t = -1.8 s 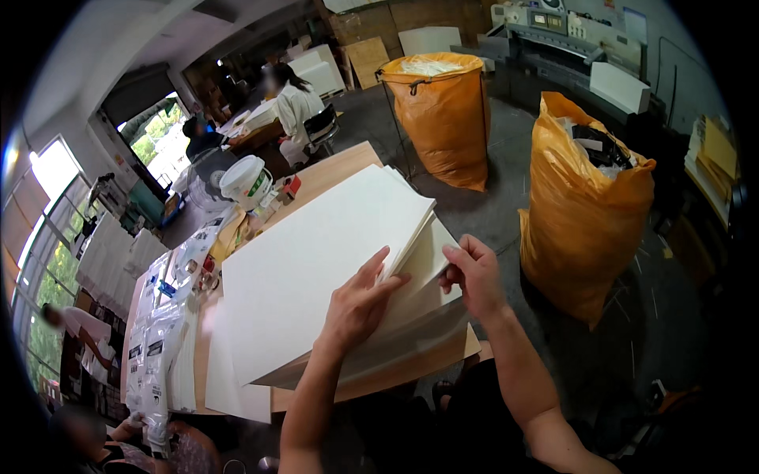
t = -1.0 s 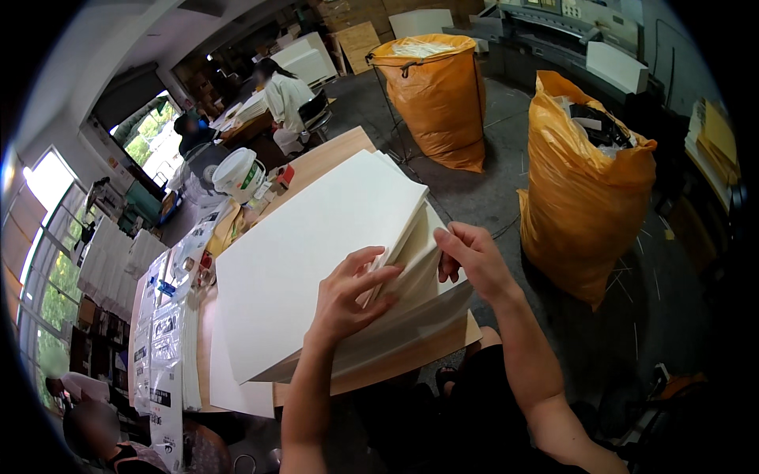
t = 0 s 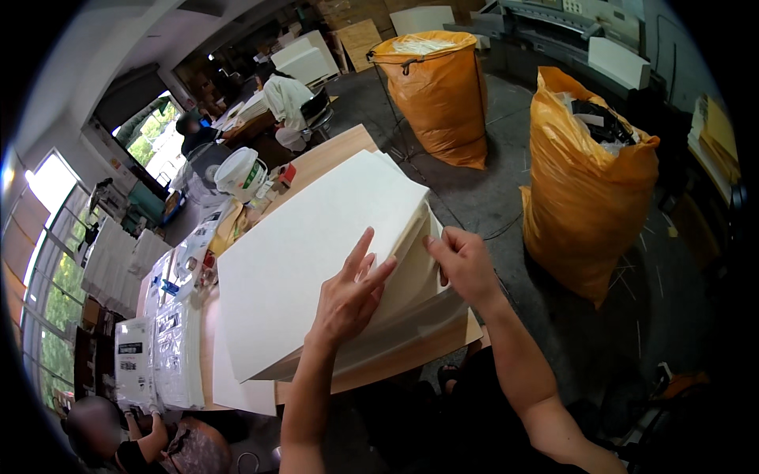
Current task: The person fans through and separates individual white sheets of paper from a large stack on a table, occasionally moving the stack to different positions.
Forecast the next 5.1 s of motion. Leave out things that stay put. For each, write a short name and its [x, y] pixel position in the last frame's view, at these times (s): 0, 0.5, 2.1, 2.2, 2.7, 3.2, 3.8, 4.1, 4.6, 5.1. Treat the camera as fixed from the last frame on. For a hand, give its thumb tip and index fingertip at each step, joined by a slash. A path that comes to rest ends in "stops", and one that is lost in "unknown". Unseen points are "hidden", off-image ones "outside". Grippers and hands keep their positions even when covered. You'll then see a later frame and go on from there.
batch of white paper sheets: [308, 252] [309, 252] [301, 263] [298, 269] [318, 294] [331, 270] [192, 386] [234, 404] [230, 368] [220, 352]
left hand: [386, 288]/[396, 266] [394, 301]/[400, 276] [304, 343]/[287, 324] [306, 346]/[296, 343] [275, 368]/[267, 363] [293, 358]/[297, 347] [245, 455]/[235, 442] [281, 453]/[276, 445] [268, 412]/[265, 407] [224, 396]/[220, 391]
right hand: [426, 239]/[439, 261] [439, 230]/[448, 255] [410, 321]/[427, 278] [407, 321]/[420, 281] [421, 287]/[422, 266] [431, 245]/[435, 236] [250, 376]/[244, 351] [278, 383]/[273, 368] [338, 420]/[338, 419] [522, 292]/[515, 297]

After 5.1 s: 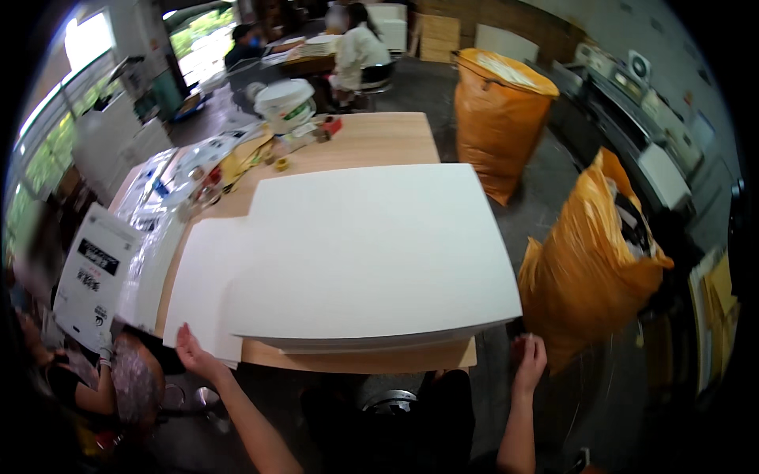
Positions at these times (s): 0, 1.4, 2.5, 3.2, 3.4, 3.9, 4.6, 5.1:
batch of white paper sheets: [374, 251] [359, 243] [361, 241] [372, 240] [377, 238] [376, 241] [361, 235] [361, 235]
left hand: [186, 337]/[182, 329] [439, 305]/[452, 272] [442, 311]/[457, 283] [441, 323]/[469, 297] [439, 321]/[473, 293] [448, 308]/[470, 274] [453, 321]/[465, 290] [439, 295]/[462, 284]
right hand: [529, 338]/[520, 340] [522, 264]/[517, 289] [515, 263]/[513, 287] [460, 334]/[469, 312] [452, 343]/[456, 318] [512, 304]/[521, 316] [516, 260]/[513, 283] [512, 261]/[511, 287]

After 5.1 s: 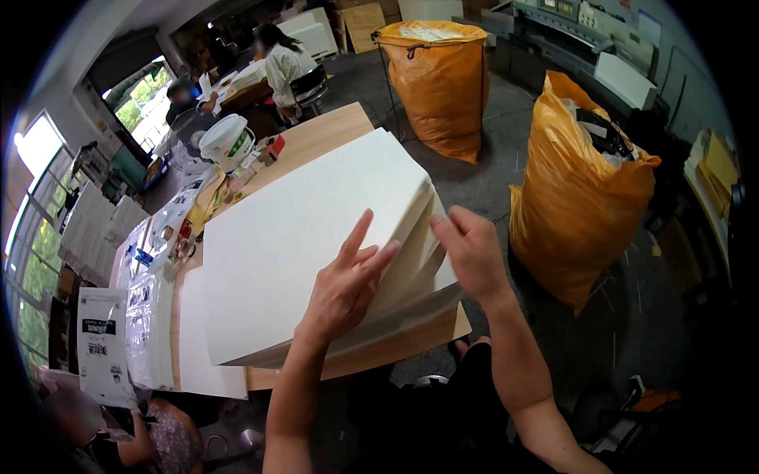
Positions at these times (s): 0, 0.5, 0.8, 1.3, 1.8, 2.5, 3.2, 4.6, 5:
left hand: [376, 274]/[393, 256] [393, 296]/[398, 263] [384, 277]/[395, 256] [388, 282]/[394, 257] [391, 295]/[395, 261] [400, 284]/[415, 238] [410, 298]/[412, 262] [388, 279]/[406, 258] [396, 292]/[411, 260]
right hand: [437, 215]/[450, 243] [445, 214]/[457, 244] [440, 212]/[451, 242] [436, 218]/[448, 248] [452, 258]/[463, 265] [471, 262]/[486, 271] [455, 222]/[464, 249] [449, 227]/[456, 256] [456, 223]/[464, 251]

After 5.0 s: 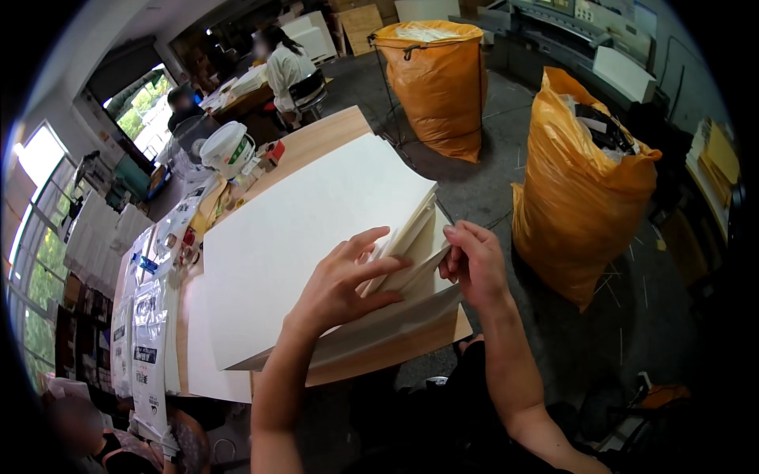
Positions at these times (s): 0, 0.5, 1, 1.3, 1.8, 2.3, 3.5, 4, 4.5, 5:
batch of white paper sheets: [308, 241] [310, 240] [282, 253] [258, 267] [270, 279] [265, 295] [187, 335] [213, 335] [202, 340] [202, 340]
left hand: [392, 296]/[405, 264] [395, 295]/[409, 265] [403, 306]/[425, 271] [332, 309]/[326, 277] [297, 391]/[281, 389] [252, 375]/[284, 358] [227, 397]/[226, 389] [234, 401]/[234, 395] [261, 363]/[265, 352] [230, 371]/[235, 352]
right hand: [450, 226]/[458, 253] [448, 224]/[456, 251] [404, 332]/[401, 297] [411, 329]/[415, 276] [417, 317]/[434, 281] [425, 314]/[436, 265] [231, 346]/[239, 340] [309, 400]/[313, 402] [485, 281]/[475, 272] [490, 255]/[466, 253]

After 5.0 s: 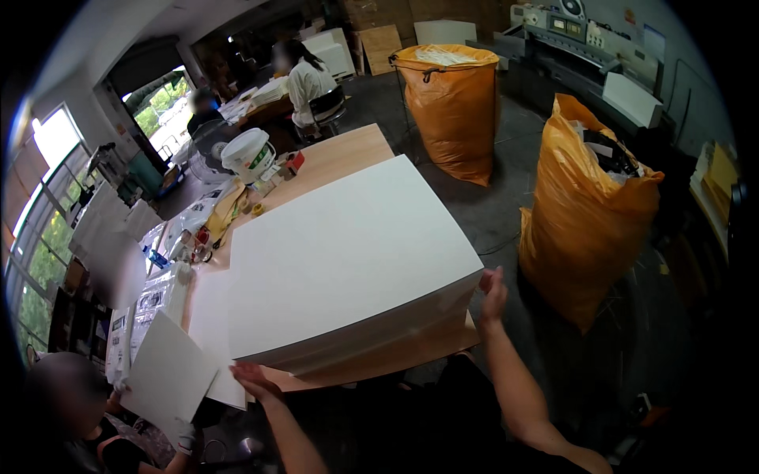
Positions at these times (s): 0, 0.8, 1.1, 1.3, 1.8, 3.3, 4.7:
batch of white paper sheets: [350, 252] [350, 252] [350, 252] [350, 252] [350, 252] [329, 251] [332, 253]
left hand: [232, 368]/[239, 350] [225, 356]/[232, 335] [221, 352]/[220, 335] [341, 280]/[339, 260] [387, 276]/[394, 265] [399, 295]/[398, 263] [402, 301]/[411, 265]
right hand: [497, 268]/[474, 266] [491, 249]/[473, 240] [486, 249]/[470, 239] [486, 252]/[473, 240] [475, 251]/[495, 268] [445, 208]/[456, 235] [428, 306]/[422, 284]

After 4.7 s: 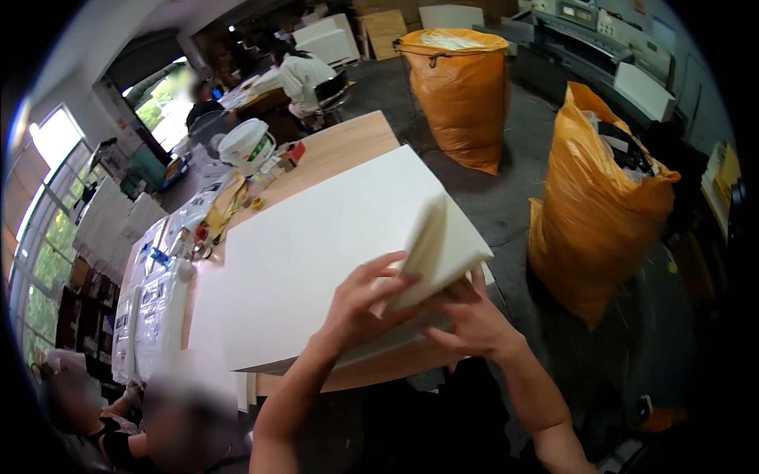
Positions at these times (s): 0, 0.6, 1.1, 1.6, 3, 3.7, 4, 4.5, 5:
left hand: [407, 314]/[418, 278] [423, 297]/[426, 259] [404, 284]/[428, 267] [416, 309]/[418, 269] [406, 296]/[418, 266] [403, 293]/[413, 275] [409, 301]/[421, 276] [419, 312]/[436, 289] [426, 296]/[428, 263]
right hand: [435, 320]/[429, 296] [497, 274]/[510, 281] [461, 228]/[476, 254] [471, 222]/[479, 254] [464, 229]/[473, 260] [456, 236]/[466, 264] [462, 228]/[468, 256] [438, 319]/[433, 292] [433, 319]/[434, 293]

